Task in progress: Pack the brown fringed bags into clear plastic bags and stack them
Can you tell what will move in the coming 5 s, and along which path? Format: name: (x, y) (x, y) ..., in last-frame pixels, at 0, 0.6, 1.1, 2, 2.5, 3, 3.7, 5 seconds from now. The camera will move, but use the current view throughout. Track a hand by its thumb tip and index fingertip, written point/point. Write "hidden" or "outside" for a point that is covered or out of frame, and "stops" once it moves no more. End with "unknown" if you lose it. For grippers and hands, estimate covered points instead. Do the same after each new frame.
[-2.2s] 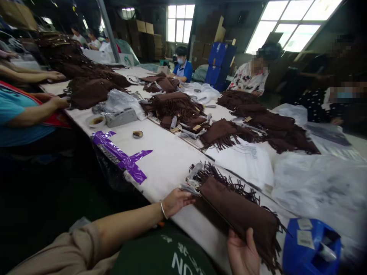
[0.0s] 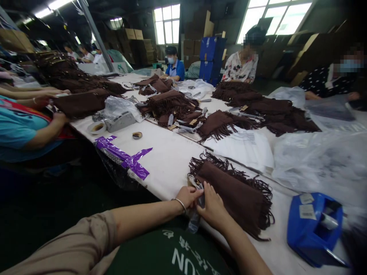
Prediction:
brown fringed bag with tag: (232, 195) (229, 185) (219, 185) (223, 192) (223, 190) (229, 193) (220, 187) (221, 181)
left hand: (205, 188)/(199, 199) (193, 163)/(208, 169) (192, 169)/(194, 167) (215, 204)/(223, 184) (222, 218)/(245, 220) (220, 214)/(246, 219) (233, 233)/(249, 245) (229, 154)/(230, 169)
right hand: (200, 200)/(205, 182) (216, 193)/(209, 176) (209, 207)/(197, 185) (212, 219)/(206, 204) (276, 261)/(253, 243) (288, 220)/(252, 193) (228, 198)/(235, 185) (251, 163)/(233, 169)

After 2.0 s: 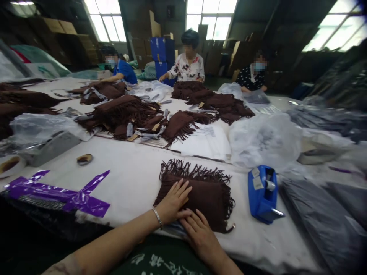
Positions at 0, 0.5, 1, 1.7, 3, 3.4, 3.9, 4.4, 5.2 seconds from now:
brown fringed bag with tag: (195, 199) (194, 197) (200, 198) (190, 196) (191, 188) (193, 196) (189, 208) (190, 195) (186, 190)
left hand: (190, 215)/(193, 190) (199, 226)/(219, 218) (196, 225)/(217, 220) (209, 243)/(224, 248) (193, 157)/(197, 171) (183, 230)/(198, 205) (178, 171)/(182, 162) (197, 156)/(198, 153) (199, 153)/(193, 152)
right hand: (190, 233)/(181, 220) (248, 247)/(229, 237) (247, 203)/(219, 189) (201, 203)/(204, 186) (213, 160)/(200, 170) (199, 236)/(192, 208) (208, 183)/(204, 170) (184, 206)/(180, 188) (202, 148)/(201, 152)

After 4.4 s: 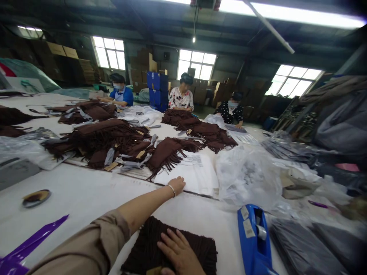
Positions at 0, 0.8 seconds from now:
brown fringed bag with tag: (172, 252) (169, 240)
right hand: (164, 274)/(160, 243) (189, 182)/(188, 187)

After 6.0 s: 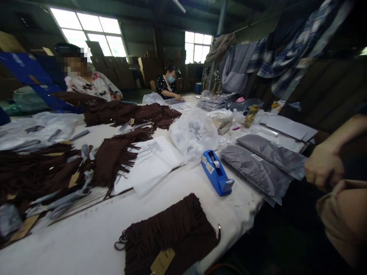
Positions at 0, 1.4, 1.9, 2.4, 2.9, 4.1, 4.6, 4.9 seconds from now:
clear plastic bag: (155, 164) (155, 164) (155, 164) (155, 164) (154, 158) (153, 153) (156, 159) (169, 164)

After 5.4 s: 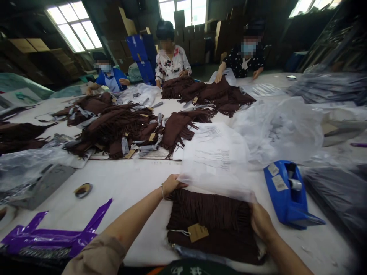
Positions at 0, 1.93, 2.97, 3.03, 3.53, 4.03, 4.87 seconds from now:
brown fringed bag with tag: (211, 225) (213, 235) (208, 208) (208, 208) (205, 211) (204, 203) (200, 192)
clear plastic bag: (215, 162) (214, 225) (211, 211) (212, 211) (208, 213) (208, 210) (201, 204)
left hand: (187, 178)/(188, 180) (168, 255)/(168, 246) (248, 231)/(251, 226) (249, 233)/(251, 224) (174, 232)/(183, 222) (170, 221)/(170, 207) (199, 248)/(203, 247)
right hand: (249, 195)/(237, 194) (271, 274)/(260, 257) (269, 256)/(253, 251) (271, 261)/(252, 258) (194, 244)/(186, 236) (186, 226)/(178, 216) (203, 215)/(196, 202)

